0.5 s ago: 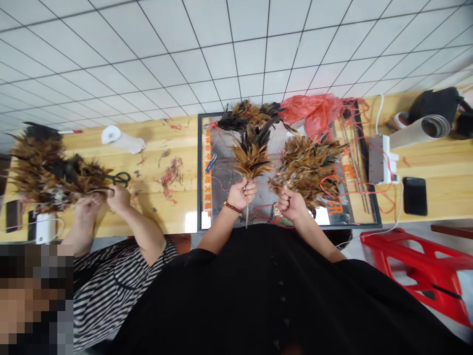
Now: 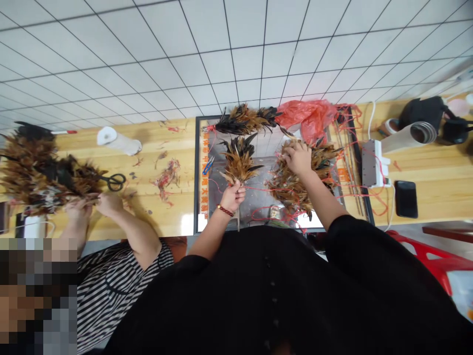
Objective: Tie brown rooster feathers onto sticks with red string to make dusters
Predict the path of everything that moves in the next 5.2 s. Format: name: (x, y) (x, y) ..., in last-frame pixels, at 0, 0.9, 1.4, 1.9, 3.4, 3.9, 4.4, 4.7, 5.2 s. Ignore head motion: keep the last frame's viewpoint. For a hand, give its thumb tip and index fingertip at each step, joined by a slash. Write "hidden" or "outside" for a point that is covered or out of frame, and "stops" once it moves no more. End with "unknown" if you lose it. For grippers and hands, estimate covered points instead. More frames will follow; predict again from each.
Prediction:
brown and black feather duster on a stick: (239, 164) (252, 164) (249, 165) (245, 156) (259, 176) (266, 204) (242, 163) (251, 165) (234, 167)
red string: (257, 190) (267, 199) (263, 190) (254, 182) (274, 180) (288, 213) (270, 204) (258, 196) (253, 192)
left hand: (242, 177)/(239, 187) (247, 175)/(250, 192) (256, 184)/(248, 191) (246, 175)/(238, 178) (247, 200)/(247, 189) (237, 205)/(241, 201) (235, 191)/(233, 193) (250, 192)/(244, 197) (231, 184)/(234, 193)
right hand: (284, 157)/(283, 154) (251, 180)/(250, 183) (266, 165)/(264, 168) (251, 190)/(251, 181) (264, 203)/(270, 208) (323, 231)/(306, 243) unknown

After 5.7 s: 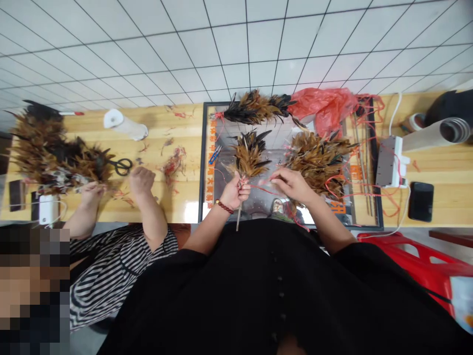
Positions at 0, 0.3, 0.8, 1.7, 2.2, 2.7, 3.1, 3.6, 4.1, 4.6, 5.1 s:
brown and black feather duster on a stick: (249, 158) (259, 155) (259, 156) (276, 200) (275, 191) (242, 158) (257, 150) (245, 153) (214, 150) (233, 153) (251, 149)
red string: (265, 189) (268, 193) (271, 190) (296, 202) (277, 201) (265, 200) (261, 188) (264, 179) (259, 176) (267, 175) (284, 200)
left hand: (239, 169)/(244, 183) (244, 167)/(253, 184) (260, 181)/(250, 187) (252, 194)/(253, 194) (248, 200)/(253, 198) (234, 187)/(228, 191) (255, 174)/(251, 181) (248, 174)/(251, 179) (229, 169)/(230, 174) (244, 171)/(244, 176) (253, 167)/(257, 180)
right hand: (272, 179)/(270, 180) (254, 179)/(251, 184) (269, 166)/(267, 164) (264, 176)/(263, 178) unknown

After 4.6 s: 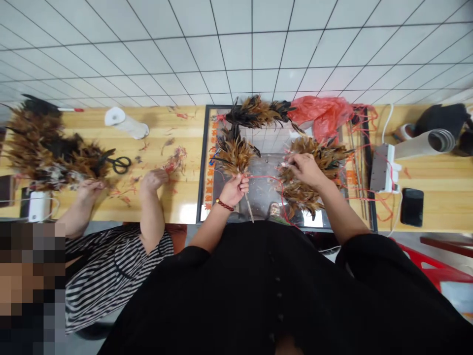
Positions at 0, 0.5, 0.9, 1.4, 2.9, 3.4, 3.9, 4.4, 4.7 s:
brown and black feather duster on a stick: (234, 155) (252, 151) (249, 157) hidden (291, 199) (264, 184) (266, 156) (243, 160) (241, 159)
red string: (266, 177) (283, 202) (271, 180) (262, 177) hidden (303, 223) (274, 189) (261, 192) (265, 193)
left hand: (244, 172)/(244, 177) (254, 169)/(256, 182) (260, 181)/(255, 184) unknown
right hand: (287, 167)/(284, 165) (258, 178)/(253, 180) (274, 162)/(272, 154) (265, 179)/(265, 186) unknown

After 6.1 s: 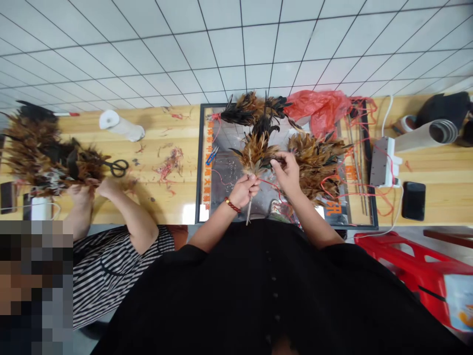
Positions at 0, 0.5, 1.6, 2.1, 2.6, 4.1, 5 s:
brown and black feather duster on a stick: (256, 152) (264, 150) (285, 186) (262, 199) (261, 145) (241, 158) (245, 154)
red string: (269, 183) (260, 176) hidden (309, 218) hidden (265, 190) (265, 195)
left hand: (262, 174)/(254, 180) (255, 176)/(249, 175) (256, 203)/(253, 196) (230, 202)/(227, 192) (248, 177)/(233, 180) (243, 176)/(244, 180) (252, 173)/(251, 178)
right hand: (266, 164)/(266, 161) (264, 181)/(264, 185) unknown

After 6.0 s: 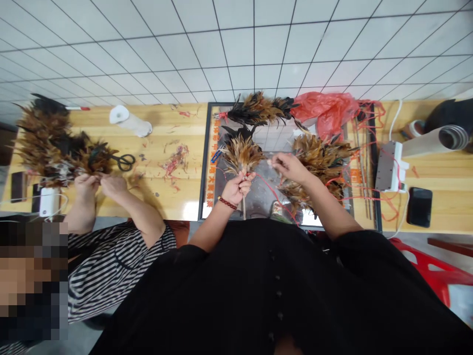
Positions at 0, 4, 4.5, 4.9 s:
brown and black feather duster on a stick: (242, 154) (261, 157) (252, 155) (254, 155)
red string: (271, 189) (266, 185) (259, 184) (259, 188)
left hand: (245, 172)/(247, 173) (261, 176)/(257, 184) (253, 171)/(255, 180) unknown
right hand: (272, 166)/(269, 166) (265, 184)/(265, 191) (264, 186)/(262, 190) (262, 192)/(260, 193)

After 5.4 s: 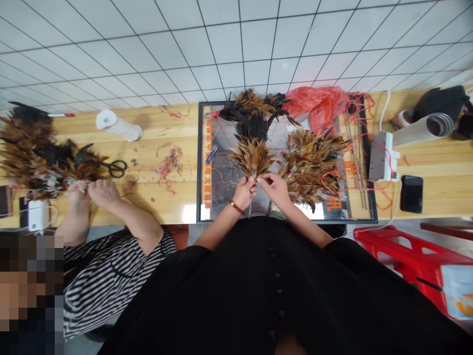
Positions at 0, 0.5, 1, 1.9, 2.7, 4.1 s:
brown and black feather duster on a stick: (252, 154) (255, 154) (251, 156) (234, 153) (246, 156) (271, 197)
red string: (258, 178) (260, 176) (262, 180) (260, 187) (267, 192) (292, 199)
left hand: (258, 175)/(251, 181) (256, 173)/(255, 179) (252, 173)/(253, 180) (242, 172)/(242, 176) (254, 177)/(250, 182) (246, 192)/(250, 190)
right hand: (260, 179)/(262, 182) (262, 173)/(265, 178) (263, 177)/(266, 185) (273, 159)/(269, 157) (248, 176)/(247, 175) (254, 180)/(256, 182)

